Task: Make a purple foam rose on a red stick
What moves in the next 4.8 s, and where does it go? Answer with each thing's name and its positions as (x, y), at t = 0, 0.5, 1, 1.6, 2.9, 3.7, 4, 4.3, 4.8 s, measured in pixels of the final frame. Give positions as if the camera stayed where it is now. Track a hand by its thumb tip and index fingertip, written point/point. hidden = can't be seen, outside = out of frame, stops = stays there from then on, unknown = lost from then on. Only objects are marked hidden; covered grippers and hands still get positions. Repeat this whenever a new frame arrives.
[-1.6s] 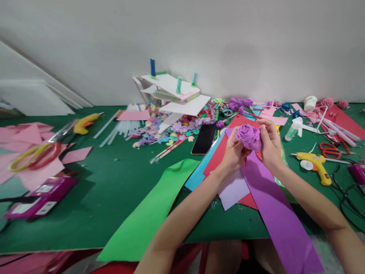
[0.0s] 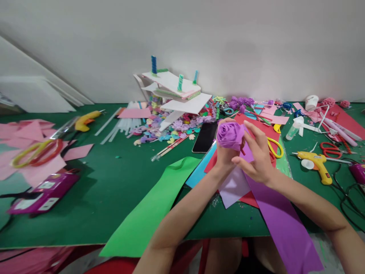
purple foam rose on a red stick: (230, 135) (259, 164) (267, 148) (275, 132) (260, 123) (245, 148) (248, 162) (247, 159) (253, 127)
left hand: (236, 129)/(247, 129) (250, 149)/(246, 144) (238, 123)/(235, 120) (262, 144)/(263, 135) (252, 133)/(250, 135) (242, 146)/(233, 148) (243, 157)/(238, 157) (250, 154)/(236, 155) (251, 132)/(239, 138)
right hand: (233, 157)/(237, 129) (229, 164)/(237, 157) unknown

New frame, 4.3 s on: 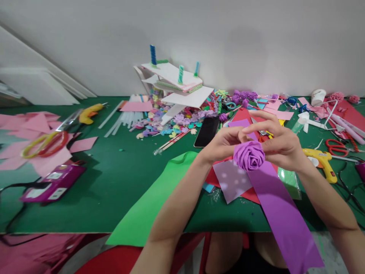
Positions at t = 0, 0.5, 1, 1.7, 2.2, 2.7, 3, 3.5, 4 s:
purple foam rose on a red stick: (249, 156) (256, 122) (249, 119) (257, 116) (252, 116) (249, 117) (250, 117) (217, 96) (219, 99)
small lavender foam sheet: (233, 180) (233, 180) (233, 180) (233, 180) (233, 180) (233, 180) (233, 180) (233, 180) (224, 190)
left hand: (253, 151)/(238, 151) (254, 127)/(242, 133) (245, 129)/(237, 129) (257, 123)/(245, 126) (254, 127)/(241, 128) (251, 129)/(250, 129) (252, 126)/(252, 130) (225, 106)/(222, 112) (225, 105)/(225, 113)
right hand: (252, 156)/(248, 164) (253, 129)/(245, 133) (248, 130)/(247, 125) (249, 127)/(246, 127) (249, 125)/(244, 126) (248, 126)/(244, 129) (250, 124)/(249, 125) (236, 178)/(226, 162) (233, 175)/(232, 177)

